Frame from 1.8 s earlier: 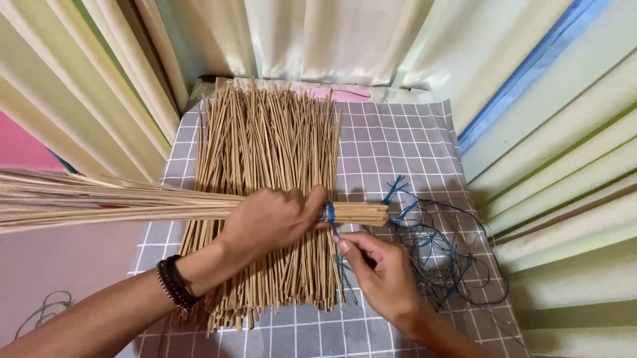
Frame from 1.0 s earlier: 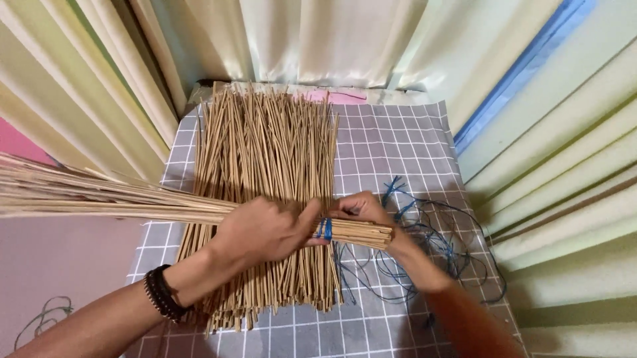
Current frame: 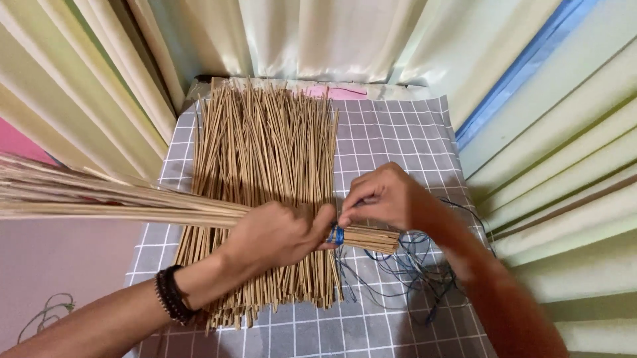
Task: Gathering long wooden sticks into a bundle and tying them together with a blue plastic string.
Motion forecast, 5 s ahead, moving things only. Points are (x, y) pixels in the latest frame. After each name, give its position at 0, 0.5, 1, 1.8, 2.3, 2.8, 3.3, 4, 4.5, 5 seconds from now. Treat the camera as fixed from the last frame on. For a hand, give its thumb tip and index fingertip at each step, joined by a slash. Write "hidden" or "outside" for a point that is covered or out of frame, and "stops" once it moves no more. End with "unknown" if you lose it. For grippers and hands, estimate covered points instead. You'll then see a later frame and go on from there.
blue plastic string: (338, 235) (323, 214) (329, 221) (319, 205) (326, 201) (329, 212) (330, 222) (326, 206) (321, 197) (319, 182)
left hand: (317, 229)/(314, 223) (316, 214)/(298, 209) (324, 220)/(307, 208) (302, 201)/(295, 198) (323, 207)/(303, 190) (333, 226)/(306, 207) (325, 226)/(309, 213) (332, 220)/(331, 188) (330, 211)/(332, 183) (324, 195)/(325, 162)
right hand: (344, 223)/(345, 225) (326, 226)/(317, 215) (338, 235)/(330, 239) (318, 222)/(307, 225) (340, 230)/(328, 223) (336, 226)/(342, 239) (330, 209)/(328, 207) (324, 191)/(322, 195) (328, 191)/(322, 198) (347, 215)/(351, 204)

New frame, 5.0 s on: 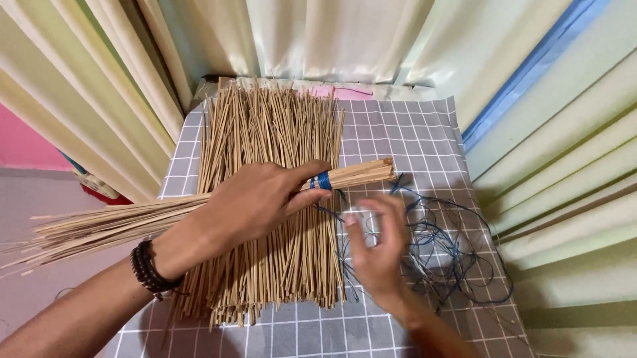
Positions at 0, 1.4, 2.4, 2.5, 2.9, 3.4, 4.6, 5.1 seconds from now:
bundle of long wooden sticks: (204, 208) (254, 195) (255, 202) (258, 202) (265, 204) (280, 201) (261, 182) (250, 158)
blue plastic string: (322, 182) (330, 229) (333, 238) (334, 241) (336, 240) (350, 246) (340, 219) (330, 194)
left hand: (328, 195)/(329, 162) (325, 216)/(341, 217) (335, 236)/(342, 231) (337, 239)/(344, 237) (338, 241)/(346, 241) (349, 255)/(359, 258) (336, 223)/(338, 227) (324, 199)/(330, 188)
right hand: (350, 216)/(355, 205) (364, 206)/(348, 202) (340, 211)/(331, 205) (333, 205)/(320, 208) (333, 210)/(345, 198) (364, 225)/(349, 232) (340, 205)/(337, 217) (330, 172)/(325, 187)

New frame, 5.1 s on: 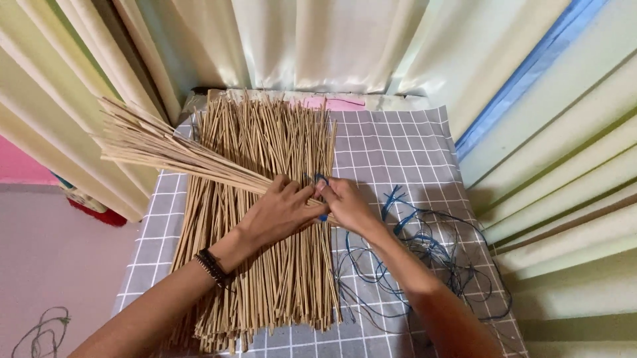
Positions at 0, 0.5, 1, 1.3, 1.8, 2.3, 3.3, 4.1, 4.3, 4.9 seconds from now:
bundle of long wooden sticks: (239, 177) (241, 175) (245, 174) (248, 174) (252, 176) stops
left hand: (316, 218)/(323, 206) (315, 204)/(321, 205) (313, 205)/(313, 204) (316, 204)/(320, 202) (323, 200)/(326, 199) (320, 201)/(323, 198) (326, 198)/(325, 199) (327, 200)/(325, 187) (326, 199)/(327, 191) (325, 198)/(329, 194)
right hand: (322, 188)/(317, 204) (319, 178)/(314, 197) (319, 187)/(306, 172) (318, 184)/(306, 185) (326, 192)/(321, 176) (326, 191)/(320, 186) (325, 194)/(319, 196) (322, 193)/(333, 185) (323, 194)/(321, 187) (327, 206)/(320, 196)

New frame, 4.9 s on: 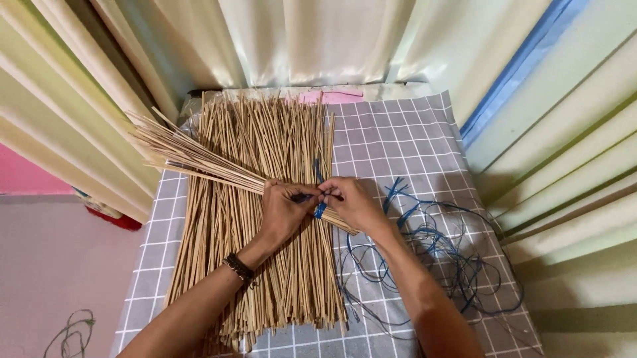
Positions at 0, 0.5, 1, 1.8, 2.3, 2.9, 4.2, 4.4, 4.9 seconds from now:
left hand: (321, 195)/(324, 191) (320, 196)/(323, 194) (314, 195)/(321, 193) (315, 194)/(319, 194) (316, 199)/(320, 198) (324, 205)/(324, 200) (325, 203)/(323, 225) (331, 206)/(324, 229) (335, 224)/(331, 244)
right hand: (326, 202)/(318, 193) (326, 197)/(321, 191) (319, 206)/(326, 191) (341, 196)/(335, 191) (348, 184)/(341, 179) (348, 184)/(333, 187) (338, 193)/(346, 204) (336, 202)/(353, 208) (344, 192)/(341, 198)

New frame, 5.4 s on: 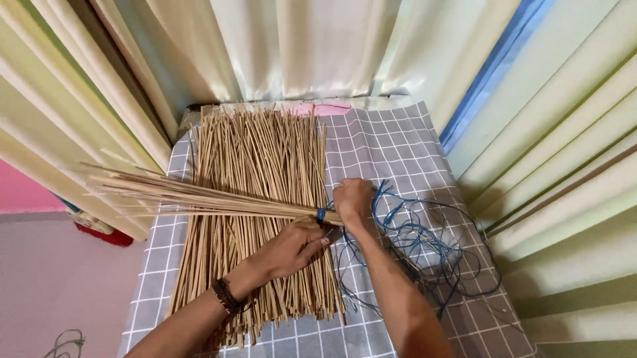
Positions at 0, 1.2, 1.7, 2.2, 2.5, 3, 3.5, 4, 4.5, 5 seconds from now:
bundle of long wooden sticks: (227, 202) (234, 200) (368, 115) (481, 167) (444, 168) (422, 162) (424, 175) (430, 169) (437, 170) (447, 122)
blue plastic string: (320, 215) (323, 214) (447, 196) (535, 248) (486, 230) (453, 216) (445, 217) (451, 198) (455, 188) (426, 186)
tangle of blue plastic strings: (420, 246) (420, 246) (420, 246) (419, 262) (405, 262) (402, 276) (394, 278) (393, 267) (397, 284) (394, 285)
left hand: (326, 242)/(313, 256) (280, 216)/(285, 204) (385, 232)/(408, 215) (455, 231)/(448, 207) (417, 230)/(423, 219) (418, 243)/(429, 240) (391, 246)/(392, 251) (392, 238)/(402, 238) (393, 255)/(382, 260) (390, 251)/(385, 260)
right hand: (341, 194)/(335, 198) (310, 226)/(312, 205) (428, 195)/(433, 194) (514, 247)/(519, 239) (465, 226)/(473, 233) (438, 214)/(444, 220) (438, 215)/(445, 220) (430, 205)/(450, 211) (441, 187)/(446, 198) (410, 177)/(420, 185)

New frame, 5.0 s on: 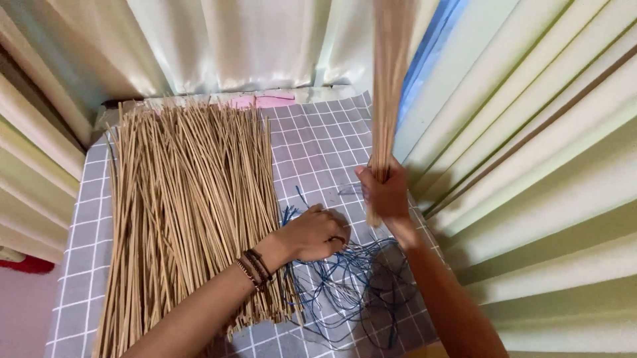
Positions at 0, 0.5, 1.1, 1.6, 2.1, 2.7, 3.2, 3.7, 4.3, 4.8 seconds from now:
bundle of long wooden sticks: (386, 109) (410, 99) (418, 97) (419, 106) (384, 108) (379, 151) (381, 162) (376, 165) stops
blue plastic string: (371, 174) (362, 177) (352, 180) (351, 184) (375, 185) (410, 186) hidden hidden hidden (398, 218)
tangle of blue plastic strings: (348, 276) (335, 275) (335, 273) (330, 267) (349, 268) (352, 272) (349, 281) (347, 287) (315, 297) (315, 297)
left hand: (342, 242)/(338, 251) (343, 243)/(339, 254) (341, 243)/(342, 249) (340, 241)/(341, 250) (342, 242)/(341, 247) (387, 240)/(385, 218) (372, 261)/(379, 246) (369, 267)/(376, 256) (336, 244)/(354, 223) (126, 200)/(116, 195)
right hand: (355, 166)/(366, 173) (357, 165)/(361, 171) (356, 166)/(363, 173) (354, 170)/(361, 179) (396, 180)/(400, 183) (386, 188)/(401, 205) (391, 201)/(401, 209) (381, 195)/(391, 213) (360, 187)/(381, 166) (307, 181)/(311, 164)

